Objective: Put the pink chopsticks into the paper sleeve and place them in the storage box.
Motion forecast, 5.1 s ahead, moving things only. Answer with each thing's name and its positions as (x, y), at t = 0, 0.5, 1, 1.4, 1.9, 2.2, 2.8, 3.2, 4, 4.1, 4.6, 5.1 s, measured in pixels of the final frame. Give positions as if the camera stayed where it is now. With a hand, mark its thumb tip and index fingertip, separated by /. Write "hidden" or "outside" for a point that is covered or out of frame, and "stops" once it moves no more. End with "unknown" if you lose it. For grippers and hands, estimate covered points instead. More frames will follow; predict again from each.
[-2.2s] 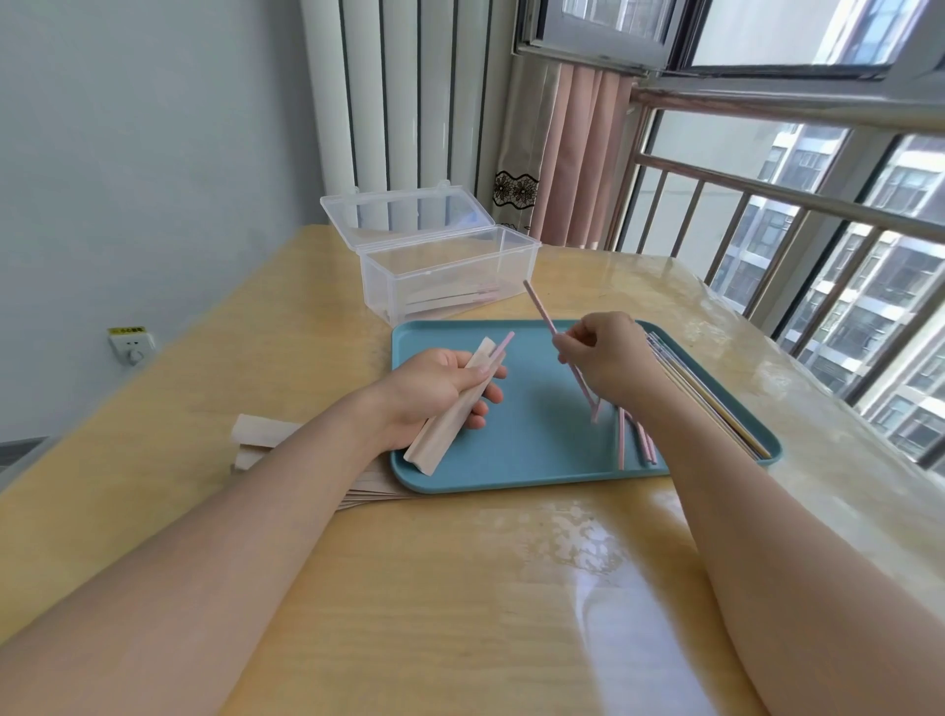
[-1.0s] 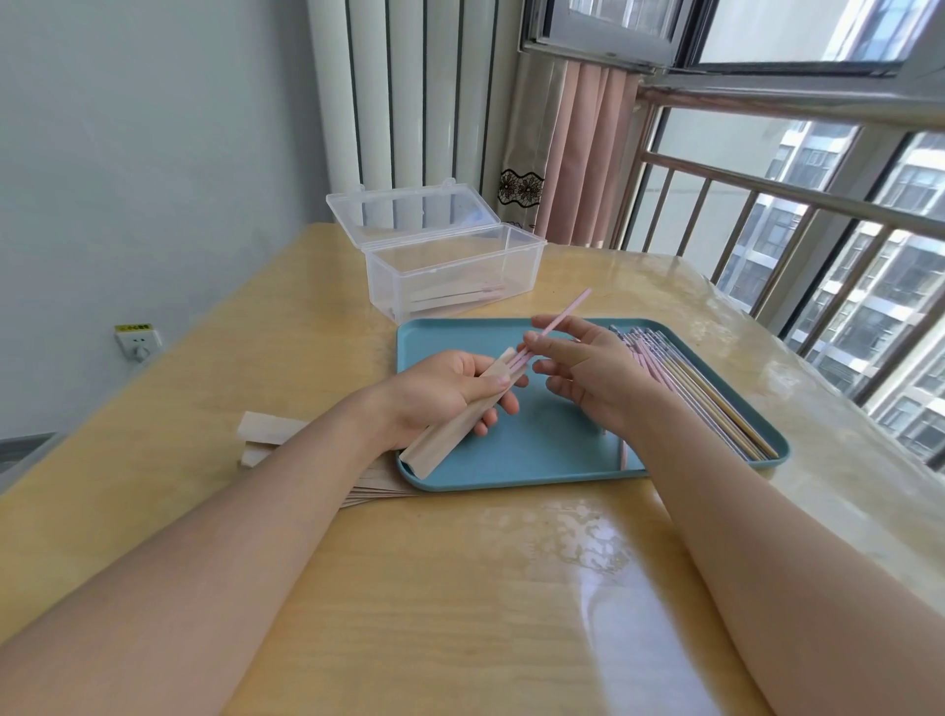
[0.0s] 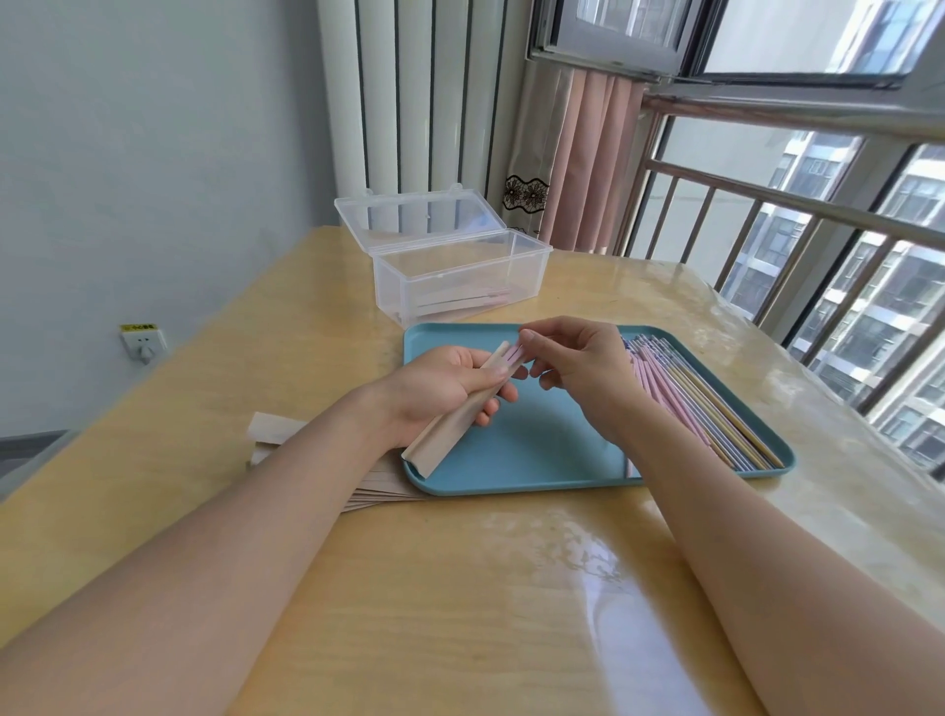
brown paper sleeve: (459, 410) (477, 233) (453, 299) stops
brown paper sleeve: hidden (327, 442) (327, 442) (327, 442) (324, 450) (305, 423) (479, 316) (469, 348) (464, 392) (465, 394) (474, 399) (475, 405)
pink chopstick: hidden hidden hidden hidden hidden hidden hidden hidden (615, 422) (615, 422) (595, 319) (589, 320)
pink chopstick: hidden (617, 403) (617, 403) (603, 401) (513, 409) (502, 413) (548, 415) stops
left hand: (510, 368)/(520, 384) (406, 253)/(409, 273) (453, 341)/(442, 355) (411, 394)/(375, 386) (369, 448)/(344, 443) (333, 411)/(307, 417) (452, 273)/(485, 332) (473, 314)/(498, 336) (483, 339)/(503, 378) (485, 344)/(506, 382) (500, 347)/(531, 373) (508, 356)/(541, 373)
right hand: (525, 339)/(521, 343) (538, 212)/(537, 212) (549, 314)/(567, 319) (588, 382)/(627, 388) (512, 393)/(534, 407) (503, 395)/(526, 408) (503, 337)/(492, 354) (485, 347)/(479, 378) (602, 385)/(637, 381) (609, 382)/(634, 379) (636, 290)/(615, 299) (619, 291)/(602, 303)

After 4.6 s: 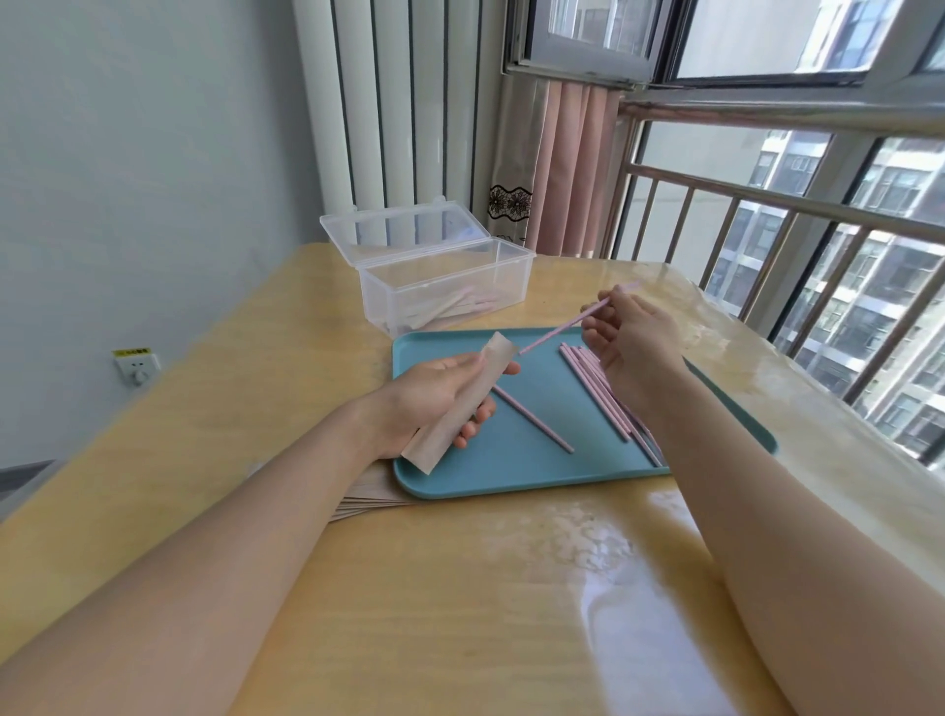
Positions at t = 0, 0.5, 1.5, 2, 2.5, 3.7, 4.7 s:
pink chopstick: (577, 320) (571, 321) (486, 376) (473, 378) (467, 373) (486, 385) (480, 381)
pink chopstick: (529, 416) (529, 416) (529, 416) (529, 416) (534, 377) (550, 308) (469, 377)
left hand: (485, 351)/(517, 376) (493, 360)/(526, 375) (483, 364)/(509, 396) (474, 358)/(500, 383) (468, 357)/(493, 375) (490, 370)/(510, 374) (480, 360)/(505, 380)
right hand: (615, 290)/(595, 300) (599, 292)/(583, 304) (540, 318)/(523, 323) (514, 359)/(530, 384) (535, 369)/(534, 384) (554, 312)/(549, 307) (519, 335)/(509, 328)

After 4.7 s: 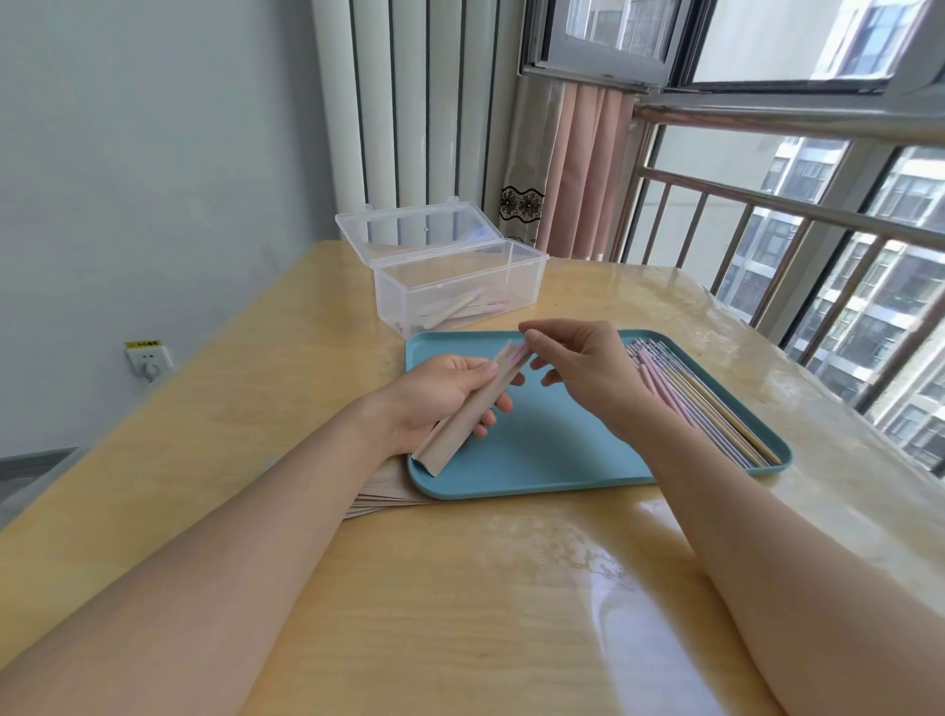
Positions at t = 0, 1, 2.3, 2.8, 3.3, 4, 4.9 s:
brown paper sleeve: (470, 410) (451, 305) stops
brown paper sleeve: hidden (345, 454) (441, 343) (535, 361) (490, 403) stops
pink chopstick: hidden hidden hidden (592, 397) (579, 398) (608, 330) (603, 332)
left hand: (495, 362)/(519, 382) (422, 363)/(392, 381) (460, 321)/(474, 344) (558, 318)/(567, 349) (515, 350)/(530, 385) (523, 367)/(546, 376) (521, 370)/(541, 366)
right hand: (534, 338)/(524, 331) (477, 281)/(484, 286) (447, 356)/(444, 364) (582, 393)/(625, 389) (571, 394)/(615, 395) (636, 308)/(635, 313) (624, 309)/(626, 317)

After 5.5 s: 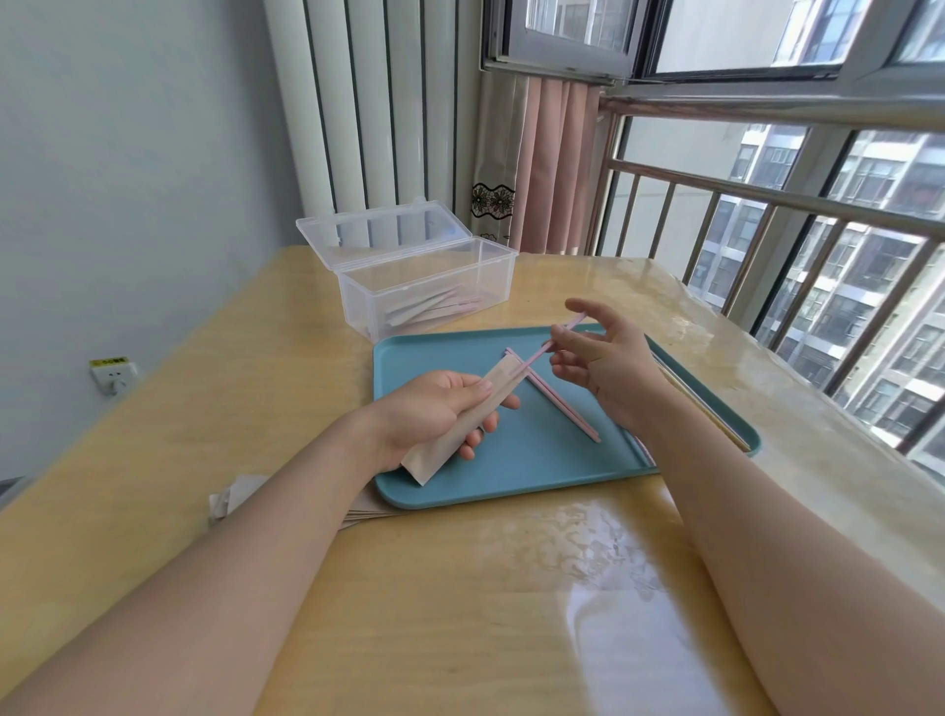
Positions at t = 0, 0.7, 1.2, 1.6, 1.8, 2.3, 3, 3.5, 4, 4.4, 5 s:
brown paper sleeve: (464, 418) (463, 416) (457, 413) (454, 417) (459, 415) (466, 418) (463, 420) (462, 413) (442, 230) (430, 304) (430, 304)
pink chopstick: (527, 363) (492, 388) (481, 382) (480, 386) (485, 385) (492, 393) (490, 392) (486, 381) hidden hidden hidden
pink chopstick: (560, 399) (560, 399) (558, 396) (564, 402) (570, 312) (572, 313) (512, 366) (488, 381) hidden hidden hidden
left hand: (491, 380)/(518, 408) (485, 375)/(515, 398) (482, 373)/(507, 385) (480, 377)/(502, 386) (488, 377)/(509, 385) (498, 383)/(515, 389) (490, 376)/(512, 392) (487, 366)/(508, 384) (338, 272)/(358, 291) (401, 344)/(390, 366) (376, 347)/(377, 383)
right hand: (552, 331)/(562, 308) (533, 340)/(517, 342) (537, 381)/(557, 392) (544, 394)/(571, 400) (562, 313)/(556, 330) (559, 314)/(555, 327) (553, 322)/(556, 301) (521, 341)/(514, 335) (502, 210)/(499, 203) (468, 301)/(471, 302) (326, 510)/(324, 479)

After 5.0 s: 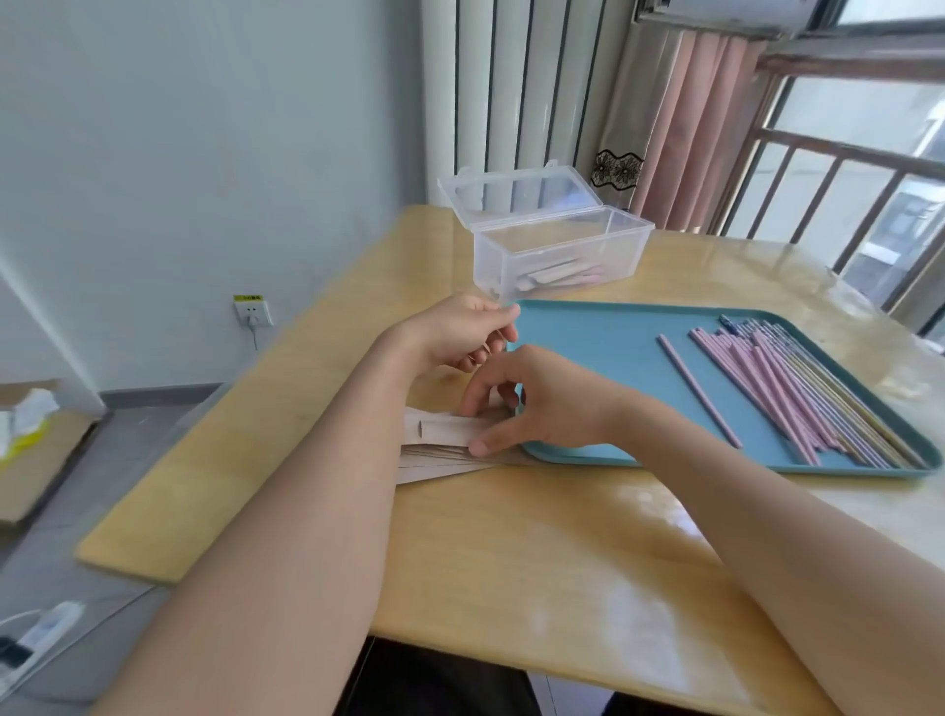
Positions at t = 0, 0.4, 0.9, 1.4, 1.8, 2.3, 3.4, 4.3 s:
brown paper sleeve: (455, 430) (492, 350) (608, 316) (601, 346) (603, 347) (612, 356) (606, 372) (600, 367)
pink chopstick: hidden hidden hidden (734, 403) (702, 317) (745, 287) (685, 317) (629, 344)
left hand: (517, 306)/(514, 340) (501, 262)/(515, 308) (613, 326)/(628, 328) (605, 333)/(628, 350) (608, 331)/(635, 350) (623, 326)/(648, 339) (625, 349)/(641, 376) (618, 340)/(636, 365)
right hand: (471, 448)/(470, 420) (491, 365)/(506, 362) (666, 285)/(682, 314) (704, 368)/(745, 371) (710, 302)/(705, 311) (751, 277)/(747, 282) (722, 283)/(754, 268) (692, 296)/(669, 308)

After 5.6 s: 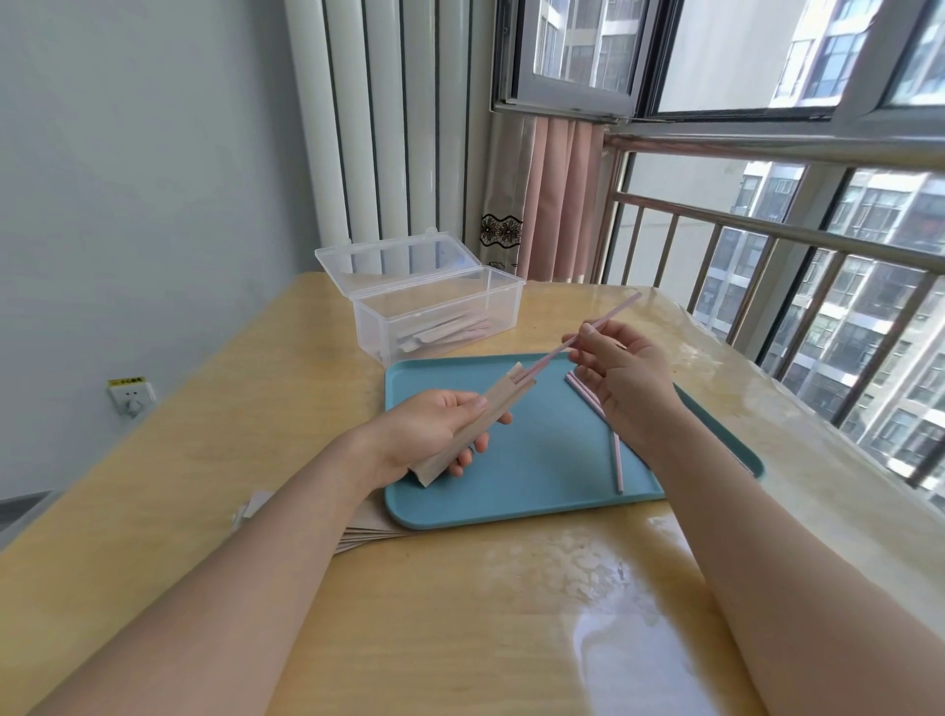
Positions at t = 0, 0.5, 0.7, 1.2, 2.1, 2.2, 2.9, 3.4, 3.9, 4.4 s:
brown paper sleeve: (472, 425) (471, 424) (472, 425) (469, 423) (445, 341) (443, 332) stops
pink chopstick: (577, 337) (535, 369) (519, 381) (497, 393) hidden hidden hidden hidden hidden hidden
brown paper sleeve: hidden hidden hidden hidden (331, 502) (331, 502) (354, 470) (427, 384) (467, 389) (464, 407)
pink chopstick: (616, 450) (616, 450) (616, 450) (616, 450) (616, 450) (616, 450) (616, 450) (615, 444) (614, 438) (546, 386)
left hand: (483, 395)/(510, 421) (484, 396)/(510, 421) (484, 396)/(510, 420) (479, 391)/(507, 413) (379, 337)/(387, 358) (383, 342)/(389, 369) (322, 358)/(349, 400) (426, 342)/(420, 368) (463, 406)/(476, 385) (469, 383)/(494, 404)
right hand: (582, 330)/(581, 331) (557, 345)/(584, 318) (562, 343)/(561, 326) (533, 361)/(524, 354) (415, 361)/(420, 364) (365, 461)/(369, 454) (333, 505)/(356, 484) (428, 370)/(428, 377) (588, 409)/(631, 401) (553, 357)/(551, 370)

